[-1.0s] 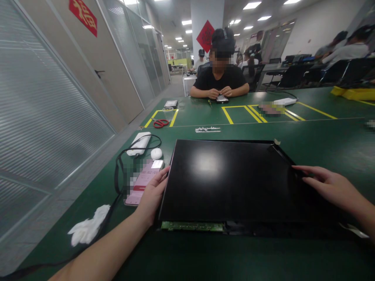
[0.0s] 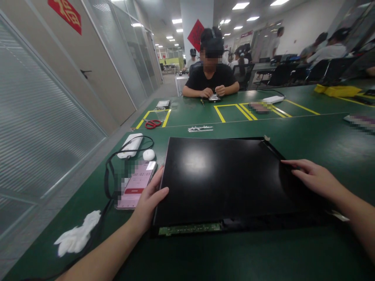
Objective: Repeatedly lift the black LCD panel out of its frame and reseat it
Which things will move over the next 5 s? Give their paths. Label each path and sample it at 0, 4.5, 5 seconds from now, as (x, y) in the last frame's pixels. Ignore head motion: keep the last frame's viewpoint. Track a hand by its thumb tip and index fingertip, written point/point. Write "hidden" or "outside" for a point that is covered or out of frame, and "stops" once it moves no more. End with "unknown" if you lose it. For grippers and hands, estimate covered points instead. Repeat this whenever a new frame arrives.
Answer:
black LCD panel: (229, 175) (326, 142) (293, 156)
left hand: (168, 186)/(168, 165) (179, 196)/(181, 200) (174, 187)/(175, 175)
right hand: (292, 169)/(282, 163) (354, 163)/(365, 160) unknown

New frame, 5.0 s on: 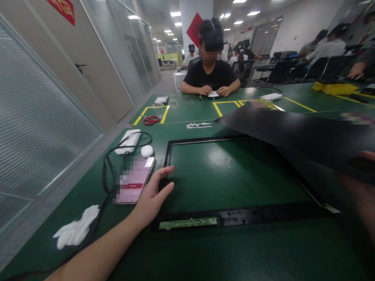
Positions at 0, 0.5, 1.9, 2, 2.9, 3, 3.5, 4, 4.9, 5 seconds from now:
black LCD panel: (289, 152) (248, 169) (226, 174) (227, 174) (228, 171) stops
left hand: (172, 182)/(173, 171) (168, 178)/(165, 163) (167, 176)/(164, 162) (168, 176)/(164, 162) (169, 176)/(167, 161) (170, 177)/(167, 161) (171, 179)/(168, 163) (170, 179)/(167, 163) (172, 177)/(162, 163) (172, 177)/(163, 163)

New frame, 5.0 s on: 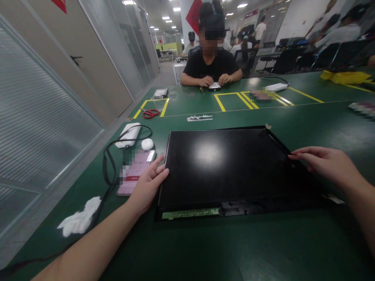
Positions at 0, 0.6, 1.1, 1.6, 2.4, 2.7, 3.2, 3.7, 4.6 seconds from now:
left hand: (172, 170)/(164, 156) (172, 170)/(170, 156) (174, 175)/(171, 155) (175, 175)/(173, 154) (175, 175)/(169, 156) (175, 175)/(172, 160) (172, 173)/(170, 155) (173, 174)/(171, 158) (174, 176)/(172, 162)

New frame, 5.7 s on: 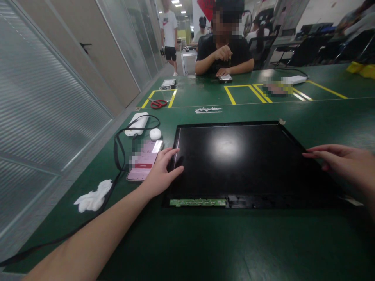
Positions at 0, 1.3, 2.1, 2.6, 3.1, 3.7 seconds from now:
left hand: (182, 167)/(180, 151) (177, 189)/(188, 181) (180, 175)/(184, 160) (177, 173)/(178, 157) (170, 169)/(180, 157) (172, 160)/(171, 149)
right hand: (312, 153)/(309, 153) (311, 153)/(307, 154) (312, 152)/(306, 152) (294, 163)/(282, 155) stops

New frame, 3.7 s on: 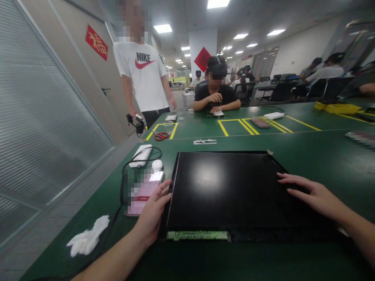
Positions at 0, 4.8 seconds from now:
left hand: (173, 193)/(172, 181) (193, 248)/(206, 220)

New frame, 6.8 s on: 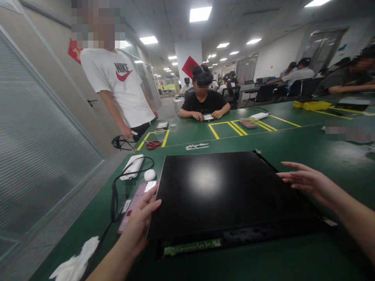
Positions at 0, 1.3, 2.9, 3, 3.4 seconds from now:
left hand: (165, 201)/(162, 183) (171, 203)/(167, 187) (174, 206)/(170, 188) stops
right hand: (288, 174)/(283, 164) (289, 173)/(286, 170) (282, 174)/(281, 175) stops

